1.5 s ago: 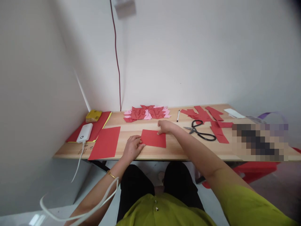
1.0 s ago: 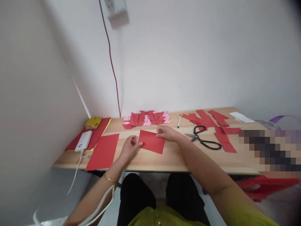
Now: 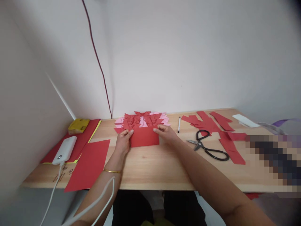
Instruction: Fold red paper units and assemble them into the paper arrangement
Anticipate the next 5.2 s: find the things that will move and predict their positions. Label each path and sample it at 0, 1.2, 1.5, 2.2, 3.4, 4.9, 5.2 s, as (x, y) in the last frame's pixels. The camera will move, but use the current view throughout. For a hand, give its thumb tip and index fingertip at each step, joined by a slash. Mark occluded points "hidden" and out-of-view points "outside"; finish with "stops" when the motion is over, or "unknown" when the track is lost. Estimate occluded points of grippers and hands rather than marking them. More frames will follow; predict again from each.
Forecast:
red paper sheet: (144, 137) (144, 138) (145, 138) (148, 143) (154, 142) (150, 146) (150, 146)
black-handled scissors: (204, 146) (204, 146) (204, 146) (204, 146) (204, 146) (178, 143) (174, 141)
left hand: (135, 131)/(133, 132) (134, 131)/(131, 134) (134, 132)/(132, 133) (136, 135)/(136, 133) (151, 148)/(152, 139) (147, 138)/(147, 137) (146, 137)/(146, 139)
right hand: (155, 130)/(161, 133) (155, 129)/(157, 131) (156, 129)/(158, 131) (157, 134)/(160, 137) (163, 140)/(161, 138) (182, 151)/(183, 151) (178, 148)/(179, 149)

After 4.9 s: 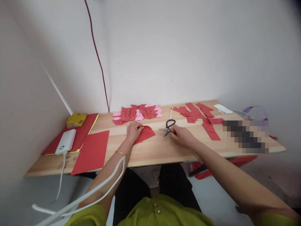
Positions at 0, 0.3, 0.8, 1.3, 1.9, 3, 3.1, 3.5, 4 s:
black-handled scissors: (169, 128) (166, 127) (161, 124) (159, 126) (159, 128) (161, 128) (160, 128) (159, 131) (164, 129)
left hand: (143, 127)/(142, 126) (142, 126)/(142, 127) (141, 126)/(143, 125) (142, 126)/(143, 123) (144, 126)/(146, 123) (145, 127)/(146, 124) (146, 128)/(146, 125) (149, 132)/(148, 126) (147, 128)/(146, 124)
right hand: (172, 134)/(173, 134) (169, 132)/(170, 133) (164, 127)/(164, 126) (162, 129)/(162, 128) (163, 132)/(163, 132) (165, 131)/(166, 132) (164, 132)/(165, 133) (164, 135)/(162, 134) (168, 132)/(166, 131)

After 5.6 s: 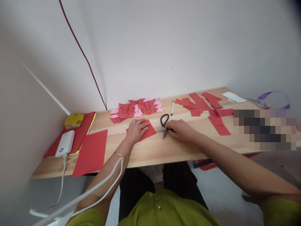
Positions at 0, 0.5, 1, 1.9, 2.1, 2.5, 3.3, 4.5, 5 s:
red paper sheet: (149, 131) (148, 130) (148, 130) (147, 130) (148, 130) (143, 131) (144, 132) stops
black-handled scissors: (165, 126) (161, 125) (159, 127) (157, 131) (158, 132) (158, 132) (157, 133) (161, 132) (161, 132)
left hand: (148, 127)/(149, 124) (148, 127)/(149, 124) (149, 129)/(149, 124) (149, 129)/(149, 124) (149, 129)/(149, 124) (141, 127)/(146, 122) (139, 133)/(144, 130) (139, 133)/(144, 129) unknown
right hand: (170, 130)/(167, 129) (166, 129)/(163, 128) (165, 132)/(162, 131) (162, 137)/(160, 136) (162, 138)/(159, 137) (162, 137)/(159, 138) (161, 140)/(160, 140) (165, 139)/(164, 138) (165, 138)/(163, 138)

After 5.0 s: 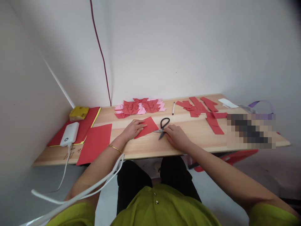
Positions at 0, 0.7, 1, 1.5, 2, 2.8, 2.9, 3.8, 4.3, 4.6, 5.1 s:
black-handled scissors: (163, 128) (164, 128) (164, 128) (164, 128) (163, 128) (155, 128) (155, 129) (152, 132) (159, 130) stops
right hand: (166, 134)/(165, 134) (168, 134)/(166, 133) (167, 134)/(166, 133) (167, 133)/(166, 133) (166, 133)/(164, 132) (159, 135)/(157, 134) (159, 134)/(156, 133) (158, 138)/(155, 138) (163, 136)/(160, 135) stops

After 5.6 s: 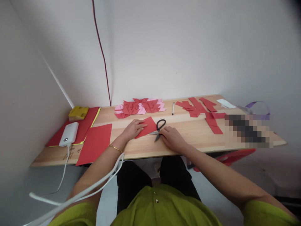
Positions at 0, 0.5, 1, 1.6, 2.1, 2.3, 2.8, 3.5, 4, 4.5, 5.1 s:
black-handled scissors: (159, 130) (159, 130) (156, 131) (151, 130) (150, 131) (150, 131) (148, 133) (145, 134) (170, 124) (184, 125) (184, 125)
left hand: (143, 128)/(147, 125) (143, 128)/(147, 126) (143, 128)/(147, 125) (143, 128)/(147, 126) (143, 128)/(147, 126) (143, 128)/(147, 126) (143, 129)/(146, 122) (142, 128)/(146, 122) (145, 130)/(144, 121) (145, 130)/(142, 120) (143, 128)/(140, 117)
right hand: (162, 136)/(160, 135) (161, 136)/(160, 135) (159, 138)/(157, 136) (154, 137)/(152, 136) (153, 138)/(151, 137) (153, 138)/(151, 138) (151, 139)/(149, 139) (146, 141)/(145, 141) (173, 130)/(169, 129) (161, 125)/(160, 124) (150, 119)/(151, 121)

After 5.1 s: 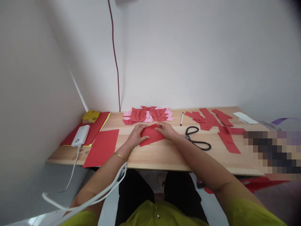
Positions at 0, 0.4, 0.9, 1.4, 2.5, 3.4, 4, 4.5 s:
red paper sheet: (151, 135) (150, 131) (148, 130) (147, 130) (150, 126) (148, 127) (154, 122) (159, 118)
red paper sheet: hidden hidden hidden hidden hidden hidden (138, 127) (101, 132)
left hand: (149, 137)/(147, 125) (142, 129)/(141, 124) (139, 126)/(137, 130) (136, 125)/(138, 129) (136, 126)/(138, 126) (136, 126)/(136, 127) (131, 125)/(131, 126) (94, 138)/(97, 140)
right hand: (157, 128)/(158, 130) (158, 122)/(164, 126) (157, 123)/(164, 128) (158, 123)/(158, 124) (162, 119)/(160, 123) (158, 122)/(158, 123) (163, 117)/(162, 117) (167, 116)/(168, 116)

